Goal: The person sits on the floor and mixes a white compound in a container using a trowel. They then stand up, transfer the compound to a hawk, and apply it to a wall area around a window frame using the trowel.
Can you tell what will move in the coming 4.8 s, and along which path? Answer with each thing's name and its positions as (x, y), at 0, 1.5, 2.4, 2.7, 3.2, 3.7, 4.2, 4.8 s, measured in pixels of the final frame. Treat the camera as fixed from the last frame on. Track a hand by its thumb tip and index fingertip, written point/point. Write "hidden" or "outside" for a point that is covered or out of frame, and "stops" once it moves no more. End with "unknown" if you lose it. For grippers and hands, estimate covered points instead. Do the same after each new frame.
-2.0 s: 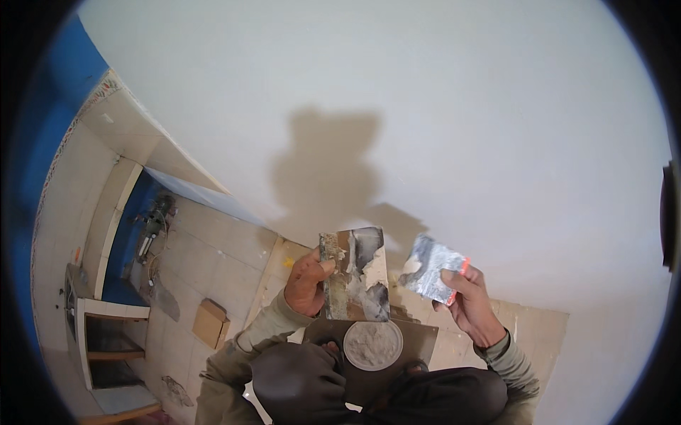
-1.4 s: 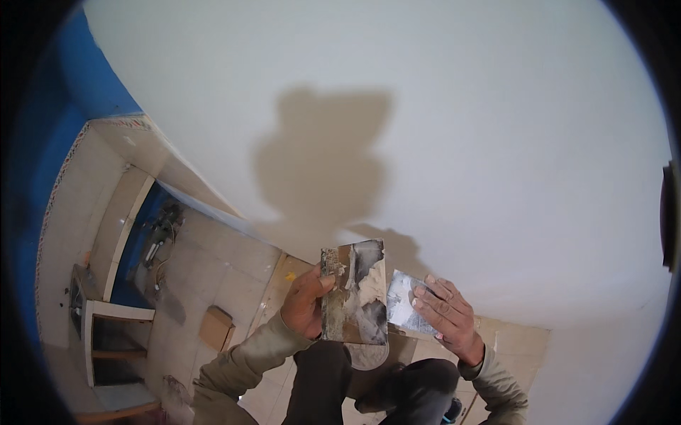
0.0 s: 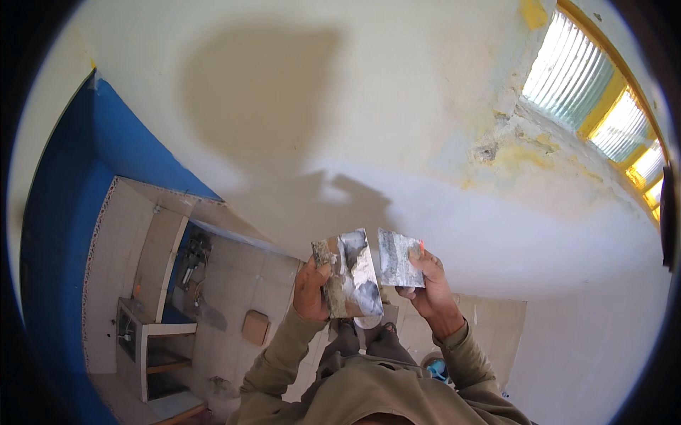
wide plaster-stained metal scraper (hawk): (348, 274) (352, 284) (356, 290) (365, 279) (358, 286) (335, 266) (322, 275) (311, 273)
small metal scraper with red edge: (401, 259) (440, 263) (439, 274) (428, 282) (424, 287) (442, 274) (495, 200) (466, 199)
left hand: (327, 268)/(338, 243) (333, 265)/(352, 254) (329, 274)/(353, 260) (339, 272)/(365, 255) (338, 267)/(354, 256) (314, 254)/(328, 239) (300, 266)/(312, 254) (290, 266)/(302, 253)
right hand: (411, 255)/(401, 256) (443, 278)/(456, 272) (434, 297)/(453, 300) (425, 300)/(443, 305) (436, 305)/(422, 295) (461, 284)/(450, 275) (485, 214)/(495, 190) (458, 211)/(462, 189)

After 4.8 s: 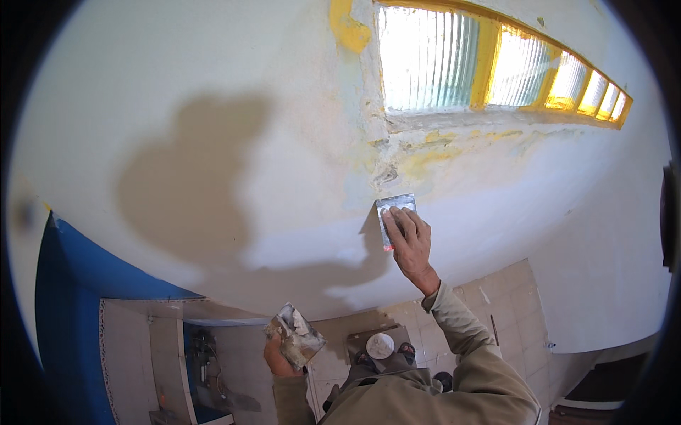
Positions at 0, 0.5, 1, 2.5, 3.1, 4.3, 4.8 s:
wide plaster-stained metal scraper (hawk): (296, 335) (306, 332) (313, 305) (301, 314) (300, 313) (319, 315) (321, 332)
small metal scraper with red edge: (397, 219) (371, 228) (351, 301) (393, 225) (349, 245) (413, 207) (407, 195)
left hand: (275, 337)/(281, 321) (283, 331)/(289, 316) (292, 306)/(293, 291) (283, 318)/(284, 307) (280, 317)/(281, 303) (314, 328)/(313, 322) (315, 340)/(314, 335)
right hand: (395, 232)/(388, 213) (374, 242)/(366, 219) (374, 316)/(343, 302) (394, 236)/(391, 214) (366, 261)/(352, 234) (406, 221)/(405, 207) (399, 209)/(397, 193)

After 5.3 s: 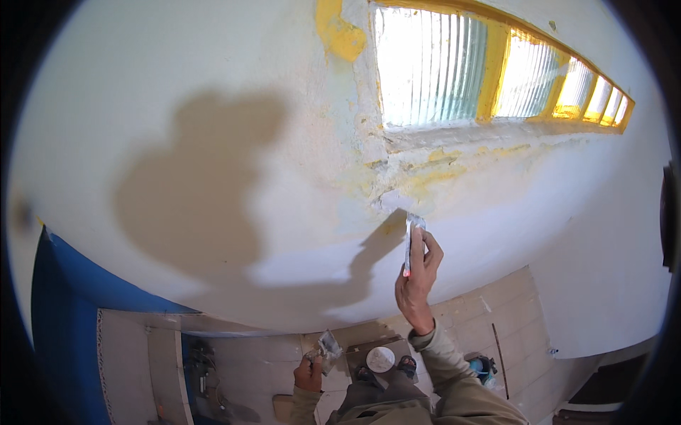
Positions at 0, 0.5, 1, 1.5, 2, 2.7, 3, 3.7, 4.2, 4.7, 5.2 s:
wide plaster-stained metal scraper (hawk): (325, 350) (316, 351) (319, 347) (320, 351) (322, 350) (320, 349) (317, 349) (316, 320) (315, 322) (354, 331) (333, 343)
small metal scraper with red edge: (413, 242) (371, 250) (356, 247) (378, 231) (368, 224) (393, 236) (373, 251) (336, 338) (396, 313) (399, 319) (459, 217)
left hand: (318, 359)/(317, 353) (309, 363)/(309, 355) (313, 360)/(312, 352) (314, 360)/(313, 358) (315, 359)/(314, 353) (313, 359)/(312, 354) (311, 359)/(311, 353) (302, 319)/(316, 307) (290, 321)/(292, 305) (341, 344)/(347, 330) (325, 356)/(321, 347)
right hand: (411, 259)/(414, 230) (373, 264)/(379, 236) (362, 262)/(361, 231) (378, 244)/(374, 223) (368, 245)/(372, 213) (400, 256)/(399, 221) (389, 266)/(385, 236) (353, 347)/(330, 336) (398, 327)/(392, 314) (415, 320)/(402, 312) (458, 230)/(466, 207)

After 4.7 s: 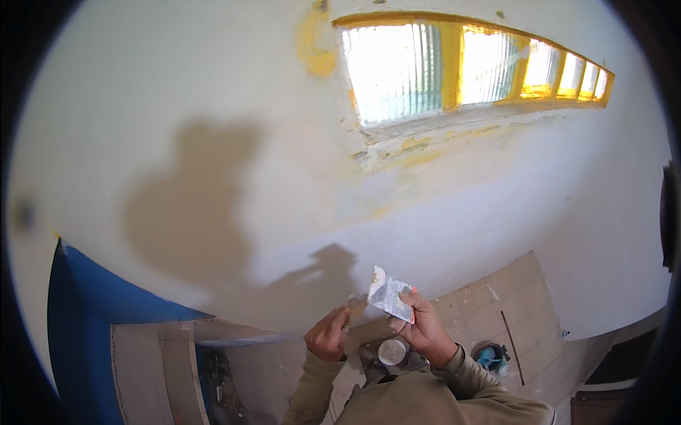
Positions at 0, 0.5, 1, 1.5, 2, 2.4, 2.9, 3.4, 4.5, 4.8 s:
wide plaster-stained metal scraper (hawk): (352, 310) (337, 328) (342, 324) (390, 309) (359, 322) (352, 328) (351, 332) (351, 335) (325, 345) (332, 339)
small metal scraper with red edge: (392, 294) (430, 196) (437, 217) (376, 272) (350, 291) (342, 299) (342, 302) (342, 304) (318, 310) (328, 305)
strip of yellow paint: hidden hidden hidden hidden hidden (436, 153) (483, 148) (503, 226) hidden hidden
left hand: (341, 324)/(346, 310) (330, 340)/(326, 334) (327, 332)/(328, 321) (372, 312)/(376, 298) (339, 329)/(343, 316) (333, 336)/(336, 322) (332, 339)/(333, 324) (334, 340)/(333, 323) (303, 352)/(305, 333) (314, 344)/(316, 326)
right hand: (405, 294)/(393, 288) (431, 206)/(435, 186) (447, 217)/(445, 207) (393, 274)/(399, 275) (416, 156)/(437, 151) (422, 155)/(433, 152) (496, 160)/(498, 164) (478, 185)/(498, 169) (440, 156)/(472, 138) (436, 160)/(466, 137)

